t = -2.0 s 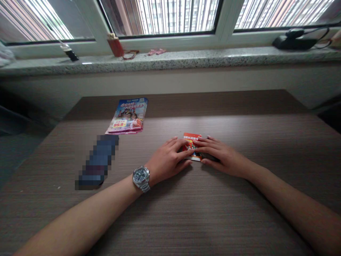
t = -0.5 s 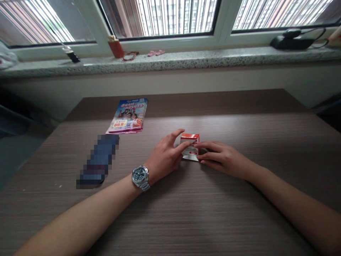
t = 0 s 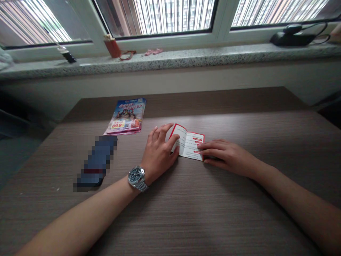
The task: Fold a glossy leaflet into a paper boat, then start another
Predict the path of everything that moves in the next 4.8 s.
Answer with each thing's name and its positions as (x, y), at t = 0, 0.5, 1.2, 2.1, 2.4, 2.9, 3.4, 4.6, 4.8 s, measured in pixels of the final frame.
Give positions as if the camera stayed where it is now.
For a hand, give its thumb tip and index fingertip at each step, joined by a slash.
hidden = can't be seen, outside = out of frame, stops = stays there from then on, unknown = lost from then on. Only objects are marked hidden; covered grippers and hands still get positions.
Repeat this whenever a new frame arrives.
left hand: (177, 146)/(179, 138) (188, 160)/(191, 149) (188, 158)/(190, 150) (193, 171)/(200, 160) (193, 172)/(200, 162) (193, 172)/(202, 159) (192, 172)/(201, 159) (192, 175)/(200, 161) (192, 175)/(199, 164)
right hand: (207, 161)/(200, 157) (207, 160)/(199, 155) (207, 163)/(198, 156) (206, 150)/(201, 145) (204, 150)/(203, 148) (206, 156)/(198, 150) (206, 157)/(196, 147) (209, 166)/(196, 153) (210, 167)/(196, 155)

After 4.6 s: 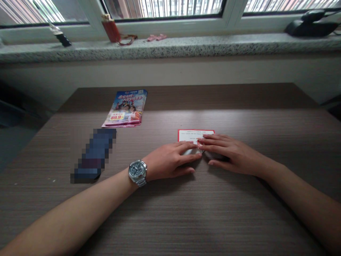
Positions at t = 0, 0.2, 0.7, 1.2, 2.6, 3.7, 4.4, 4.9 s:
right hand: (211, 162)/(199, 148) (212, 164)/(199, 150) (213, 164)/(200, 153) (212, 163)/(199, 152) (210, 161)/(198, 152) (209, 160)/(198, 152) (204, 153)/(206, 155) (204, 149)/(207, 151)

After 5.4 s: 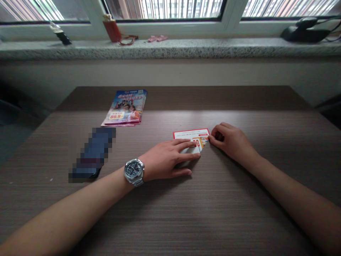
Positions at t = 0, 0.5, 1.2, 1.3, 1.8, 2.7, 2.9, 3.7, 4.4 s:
right hand: (210, 137)/(214, 140) (213, 135)/(216, 138) (199, 154)/(202, 154) (199, 155)/(201, 155) (200, 158)/(200, 157) (201, 154)/(204, 156) (202, 153)/(204, 155) (212, 134)/(215, 137) (206, 150)/(198, 146)

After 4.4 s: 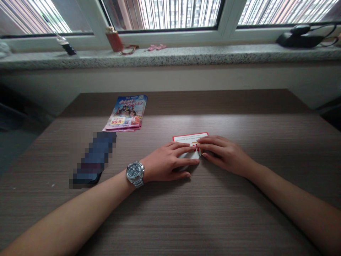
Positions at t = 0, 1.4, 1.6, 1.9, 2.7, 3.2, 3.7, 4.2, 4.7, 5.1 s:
left hand: (189, 175)/(199, 163) (182, 164)/(197, 161) (184, 163)/(194, 163) (186, 159)/(192, 155) (186, 153)/(187, 144) (185, 157)/(191, 151) (187, 163)/(194, 150) stops
right hand: (206, 155)/(197, 150) (205, 159)/(194, 153) (205, 160)/(194, 155) (204, 166)/(194, 160) (201, 176)/(188, 166) (204, 167)/(192, 159) (204, 162)/(192, 152) stops

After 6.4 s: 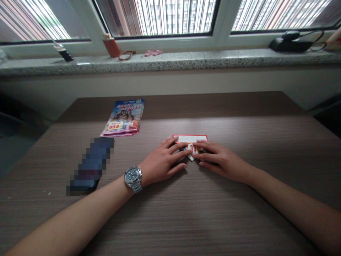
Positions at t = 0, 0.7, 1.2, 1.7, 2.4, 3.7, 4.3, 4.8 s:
left hand: (185, 167)/(193, 152) (185, 165)/(194, 151) (185, 166)/(193, 154) (185, 169)/(193, 153) (185, 174)/(195, 156) (183, 166)/(191, 150) (186, 171)/(195, 155) (187, 172)/(194, 155)

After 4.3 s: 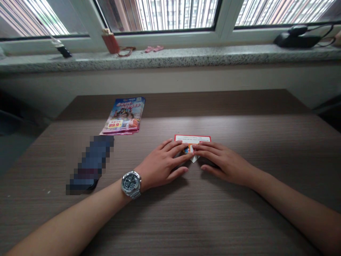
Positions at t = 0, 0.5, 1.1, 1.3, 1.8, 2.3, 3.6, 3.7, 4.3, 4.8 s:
left hand: (187, 170)/(196, 154) (188, 172)/(195, 154) (187, 172)/(194, 155) (187, 173)/(195, 155) (188, 175)/(196, 154) (186, 174)/(195, 159) (177, 152)/(180, 142) (177, 152)/(180, 142) (186, 164)/(190, 150) (189, 175)/(196, 160)

